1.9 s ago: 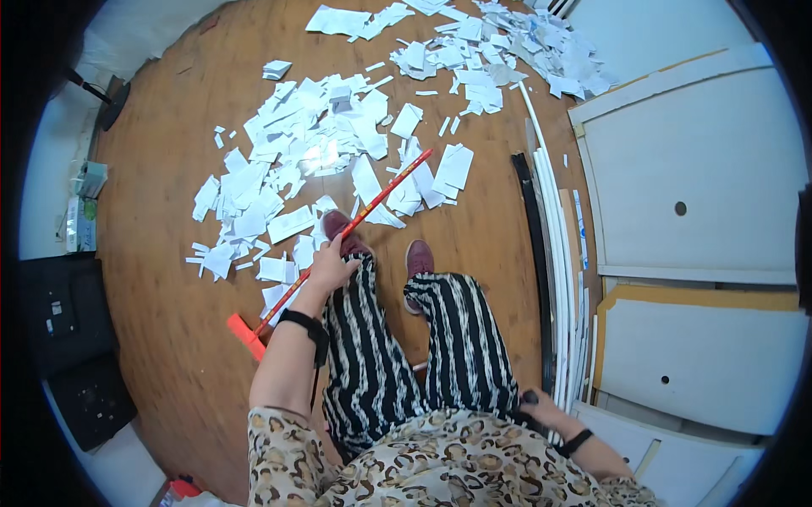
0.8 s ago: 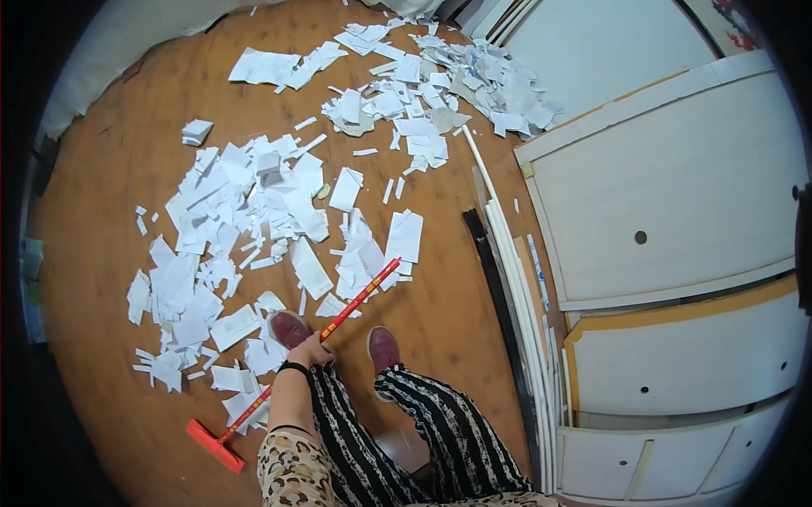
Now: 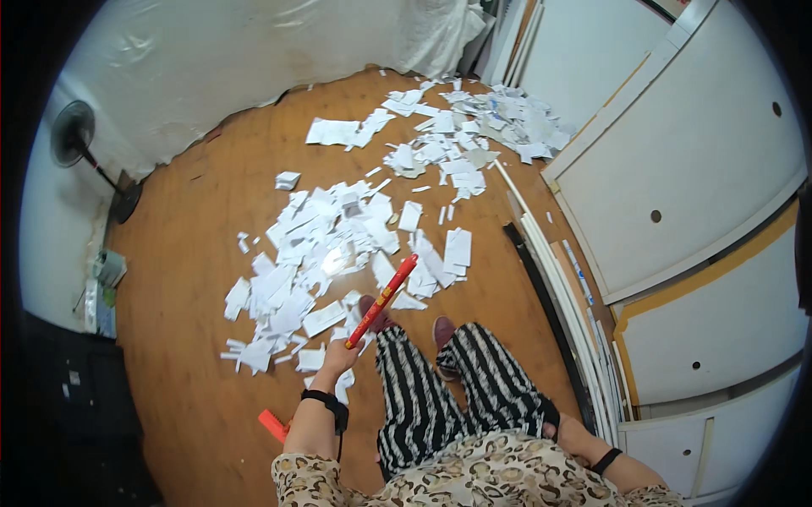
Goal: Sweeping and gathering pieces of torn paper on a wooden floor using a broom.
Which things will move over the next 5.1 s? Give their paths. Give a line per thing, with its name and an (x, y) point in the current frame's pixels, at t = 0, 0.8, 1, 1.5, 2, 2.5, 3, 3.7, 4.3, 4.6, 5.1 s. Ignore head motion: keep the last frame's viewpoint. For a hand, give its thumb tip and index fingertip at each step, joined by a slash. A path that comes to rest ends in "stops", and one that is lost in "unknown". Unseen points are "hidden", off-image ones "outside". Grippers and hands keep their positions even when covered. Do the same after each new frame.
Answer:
red long-handled broom: (345, 350) (350, 393) (349, 391) (353, 391) (355, 394) (357, 399) (363, 397) (377, 409) (371, 410) (327, 433) (272, 471)
pile of torn white paper pieces: (324, 253) (324, 253) (324, 253) (324, 253) (324, 253) (324, 253) (324, 253) (324, 253) (291, 335) (275, 342) (275, 342)
left hand: (363, 342)/(353, 351) (376, 378)/(369, 376) (374, 377)/(370, 375) (376, 378)/(368, 382) (376, 385)/(370, 386) (374, 390)/(367, 393) (379, 389)/(376, 390) (392, 394)/(386, 406) (399, 365)/(397, 382) (353, 393)/(354, 406) (282, 445)/(285, 455)
right hand: (544, 427)/(546, 422) (534, 416)/(533, 400) (537, 415)/(536, 401) (557, 428)/(555, 418) (551, 426)/(553, 417) (555, 421)/(555, 410) (559, 422)/(559, 416) (494, 396)/(476, 357) (470, 381)/(484, 393) (423, 395)/(434, 407) (289, 464)/(295, 463)

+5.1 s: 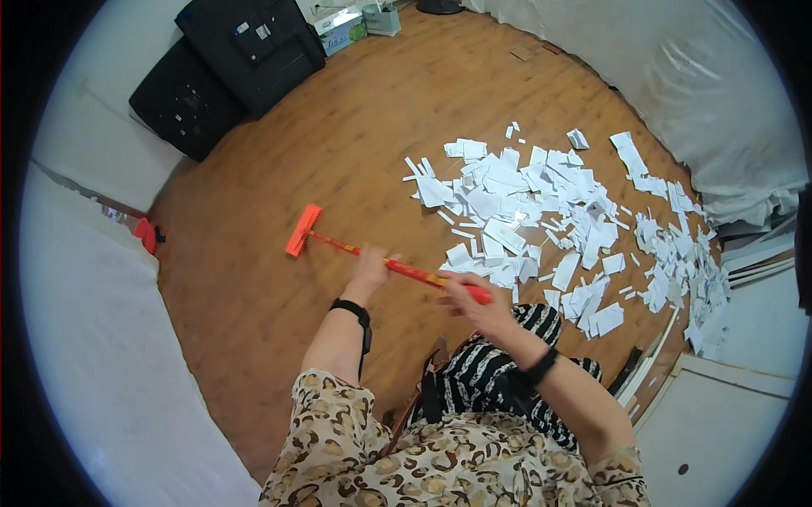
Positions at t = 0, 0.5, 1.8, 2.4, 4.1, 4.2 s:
red long-handled broom: (381, 262) (561, 298) (548, 324) (586, 331) (606, 291) (607, 293)
pile of torn white paper pieces: (520, 209) (522, 207) (580, 226) (604, 234) (605, 209) (606, 210)
left hand: (396, 258)/(384, 266) (582, 317)/(576, 316) (557, 322)/(542, 328) (597, 338)/(580, 341) (617, 308)/(599, 307) (618, 309)/(601, 309)
right hand: (450, 282)/(442, 286) (688, 372)/(670, 383) (660, 363)/(646, 374) (698, 392)/(685, 405) (681, 370)/(672, 372) (682, 374)/(673, 376)

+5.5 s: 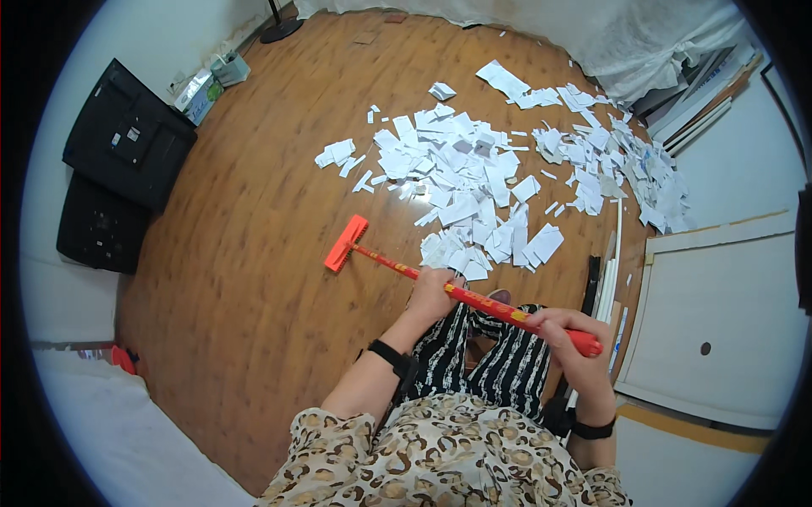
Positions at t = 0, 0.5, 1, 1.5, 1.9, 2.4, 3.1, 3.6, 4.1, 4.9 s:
red long-handled broom: (438, 284) (516, 277) (525, 290) (493, 314) (547, 288) (578, 383) (547, 352) (572, 387) (585, 365) (583, 360)
pile of torn white paper pieces: (454, 171) (439, 174) (442, 176) (452, 181) (451, 184) (485, 203) (546, 217) (567, 223) (568, 225) (544, 207)
left hand: (467, 282)/(453, 291) (552, 287)/(535, 293) (553, 284)/(543, 296) (526, 302)/(512, 314) (580, 277)/(566, 290) (595, 395)/(579, 393) (547, 364)/(537, 360) (571, 397)/(559, 390) (578, 376)/(564, 370) (567, 371)/(556, 361)
right hand: (554, 325)/(544, 333) (660, 356)/(648, 368) (661, 334)/(651, 349) (638, 353)/(629, 364) (652, 377)/(650, 382) (670, 476)/(663, 477) (566, 457)/(565, 457) (595, 485)/(591, 489) (620, 473)/(611, 477) (596, 467)/(606, 466)

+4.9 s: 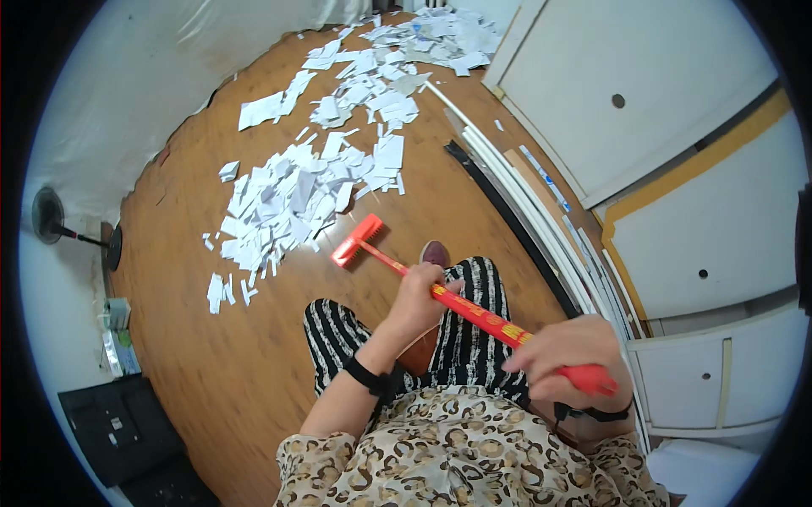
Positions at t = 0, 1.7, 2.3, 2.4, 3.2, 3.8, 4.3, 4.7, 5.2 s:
red long-handled broom: (425, 284) (477, 279) (453, 296) (446, 297) (403, 291) (419, 302) (395, 284) (385, 279) (413, 277)
pile of torn white paper pieces: (289, 203) (320, 192) (320, 192) (320, 192) (330, 202) (336, 204) (336, 204) (320, 203) (345, 211)
left hand: (460, 285)/(438, 289) (492, 283)/(471, 288) (435, 293)/(417, 296) (431, 291)/(413, 296) (397, 281)/(382, 290) (426, 292)/(407, 302) (403, 278)/(388, 285) (395, 274)/(382, 280) (417, 272)/(418, 269)
right hand: (519, 395)/(533, 383) (504, 371)/(521, 366) (490, 384)/(513, 368) (478, 386)/(501, 370) (435, 367)/(442, 357) (454, 386)/(462, 373) (424, 374)/(436, 361) (416, 359)/(416, 346) (459, 366)/(466, 358)

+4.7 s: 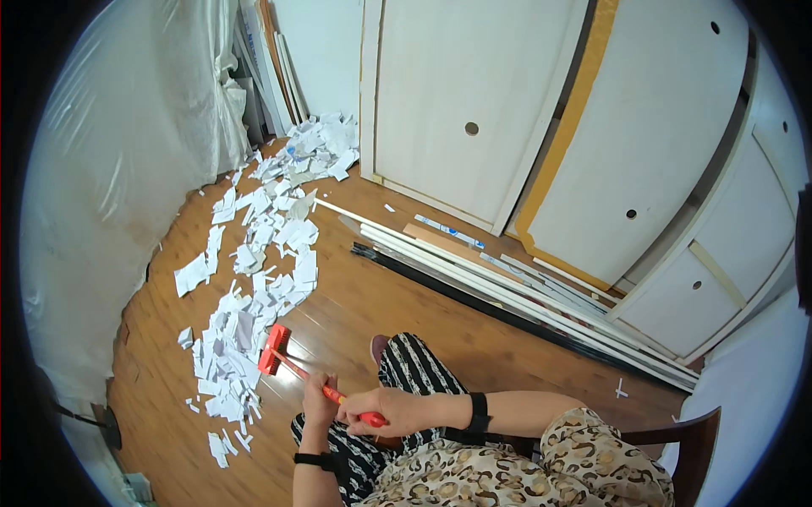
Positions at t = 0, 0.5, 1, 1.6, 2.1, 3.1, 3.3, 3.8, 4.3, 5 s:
red long-handled broom: (317, 384) (329, 374) (421, 260) (394, 225) (386, 250) (309, 336) (299, 360) (299, 382) (280, 386) (293, 372)
pile of torn white paper pieces: (236, 345) (246, 344) (233, 347) (233, 347) (233, 347) (233, 347) (233, 347) (233, 347) (187, 384) (231, 356)
left hand: (335, 378)/(327, 386) (345, 369)/(346, 366) (430, 284)/(431, 279) (392, 249)/(394, 248) (395, 270)/(384, 273) (350, 324)/(341, 332) (341, 342)/(337, 351) (334, 358)/(327, 367) (312, 367)/(307, 373) (335, 350)/(330, 354)
right hand: (350, 432)/(349, 422) (375, 423)/(381, 416) (461, 323)/(467, 320) (415, 256)/(418, 252) (437, 284)/(442, 280) (342, 374)/(345, 367) (325, 397)/(325, 390) (323, 430)/(321, 421) (311, 429)/(310, 423) (297, 413)/(301, 413)

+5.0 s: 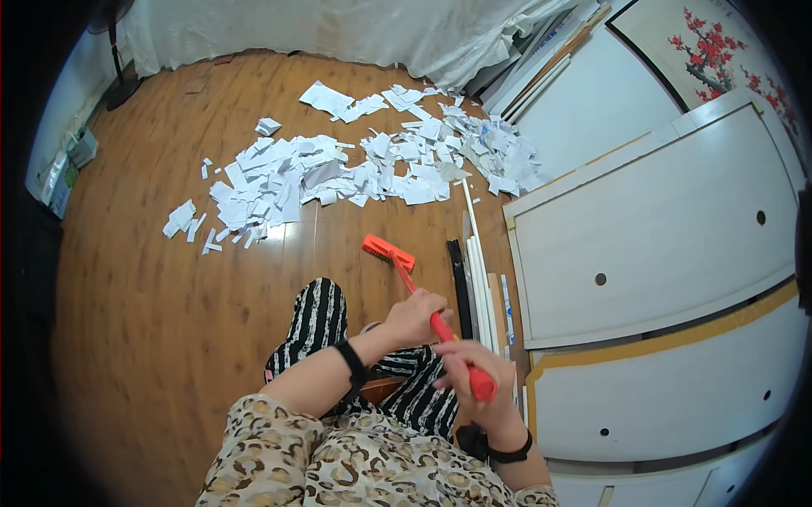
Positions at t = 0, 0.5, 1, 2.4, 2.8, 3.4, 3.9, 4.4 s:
red long-handled broom: (425, 307) (419, 318) (427, 284) (259, 275) (154, 283) (231, 231) (122, 252) (124, 249)
pile of torn white paper pieces: (282, 180) (282, 180) (282, 180) (282, 180) (282, 180) (252, 184) (240, 185) (240, 185)
left hand: (447, 319)/(437, 316) (455, 330)/(435, 329) (450, 304)/(432, 301) (298, 267)/(290, 274) (178, 268)/(177, 278) (273, 221)/(269, 230) (148, 247)/(143, 251) (151, 255)/(143, 255)
right hand: (448, 359)/(444, 359) (459, 382)/(461, 379) (454, 337)/(453, 336) (325, 349)/(324, 340) (182, 310)/(183, 302) (272, 260)/(274, 257) (148, 279)/(142, 269) (145, 268)/(144, 262)

